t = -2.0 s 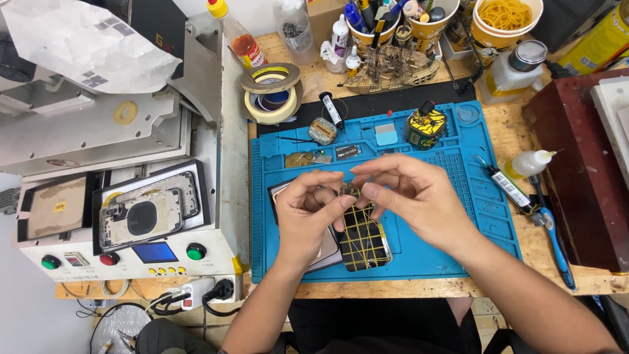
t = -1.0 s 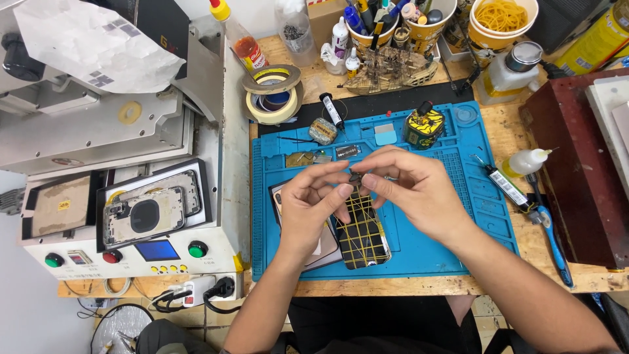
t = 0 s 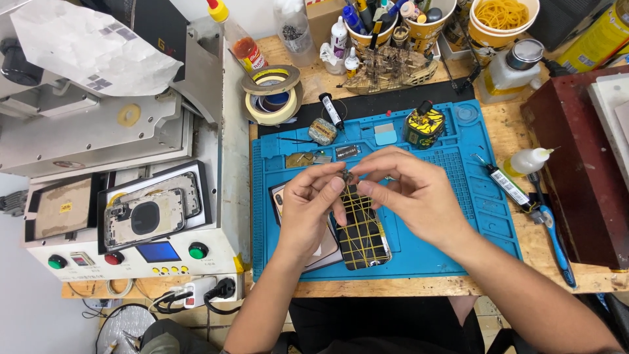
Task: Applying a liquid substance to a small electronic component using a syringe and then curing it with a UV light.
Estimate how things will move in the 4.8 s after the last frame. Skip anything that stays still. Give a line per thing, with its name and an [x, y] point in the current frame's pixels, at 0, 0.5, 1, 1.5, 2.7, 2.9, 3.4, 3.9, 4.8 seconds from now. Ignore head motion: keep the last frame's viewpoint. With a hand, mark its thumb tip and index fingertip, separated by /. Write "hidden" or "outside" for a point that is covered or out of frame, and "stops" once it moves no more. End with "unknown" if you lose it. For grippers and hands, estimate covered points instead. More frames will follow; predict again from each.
left hand: [339, 182]/[341, 165] [354, 196]/[345, 172] [350, 194]/[340, 170] [344, 190]/[339, 168] [347, 199]/[340, 180] [347, 201]/[339, 181] [350, 204]/[339, 182] [350, 202]/[340, 178] [353, 196]/[342, 179]

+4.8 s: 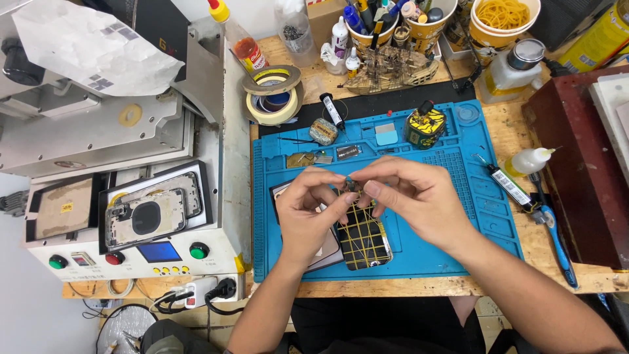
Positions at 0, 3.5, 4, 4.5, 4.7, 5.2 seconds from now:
small dark electronic component: [350, 186] [359, 215] [355, 220] [322, 236] [306, 252] [302, 264]
right hand: [369, 187]/[353, 178] [361, 217]/[356, 209] [357, 225]/[348, 212] [332, 240]/[320, 231] [315, 255]/[298, 239] [313, 262]/[303, 254]

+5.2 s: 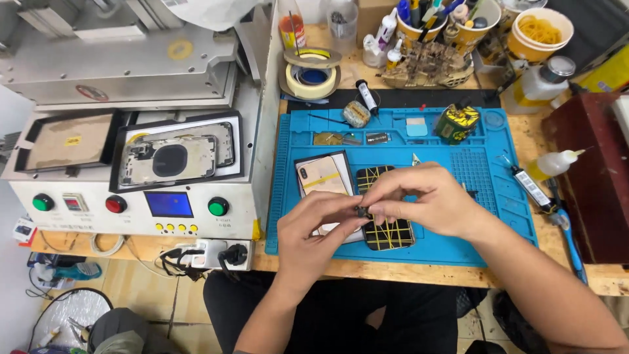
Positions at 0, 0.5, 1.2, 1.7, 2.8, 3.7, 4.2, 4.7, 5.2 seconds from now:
small dark electronic component: [363, 211] [350, 207] [356, 211] [352, 207] [352, 207] [351, 205] [345, 205] [345, 202] [343, 196]
left hand: [363, 221]/[359, 200] [353, 217]/[347, 197] [357, 217]/[350, 200] [353, 215]/[342, 199] [352, 213]/[342, 199] [353, 210]/[340, 199] [344, 203]/[338, 197] [348, 209]/[342, 194] [346, 207]/[343, 187]
right hand: [374, 212]/[362, 203] [357, 214]/[348, 196] [361, 217]/[352, 201] [360, 209]/[353, 200] [361, 214]/[354, 199] [359, 212]/[354, 198] [353, 214]/[344, 202] [361, 207]/[354, 191] [361, 197]/[355, 189]

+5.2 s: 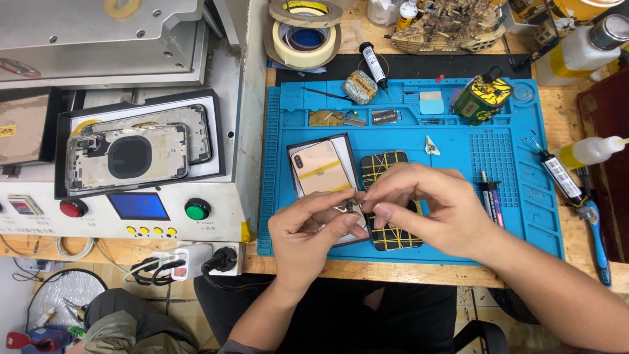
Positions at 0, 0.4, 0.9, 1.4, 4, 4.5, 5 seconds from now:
small dark electronic component: [353, 206] [354, 199] [355, 196] [356, 196] [386, 203] [386, 203] [378, 201]
left hand: [356, 219]/[353, 195] [358, 212]/[350, 192] [357, 209]/[353, 184] [359, 210]/[356, 187] [114, 298]/[125, 300] unknown
right hand: [377, 210]/[370, 199] [378, 201]/[370, 191] [378, 192]/[373, 177] [369, 202]/[364, 191] [408, 215]/[390, 184] [402, 218]/[386, 185] [393, 212]/[379, 186]

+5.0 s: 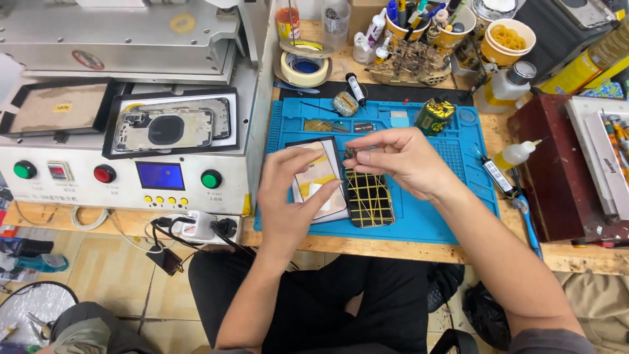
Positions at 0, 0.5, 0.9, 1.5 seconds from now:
small dark electronic component: [350, 153] [336, 164] [327, 161] [315, 176]
left hand: [334, 181]/[317, 152] [337, 170]/[334, 149] [330, 167]/[327, 152] [322, 186]/[321, 169]
right hand: [360, 160]/[351, 143] [345, 171]/[339, 156] [442, 124]/[440, 115] [428, 210]/[449, 183]

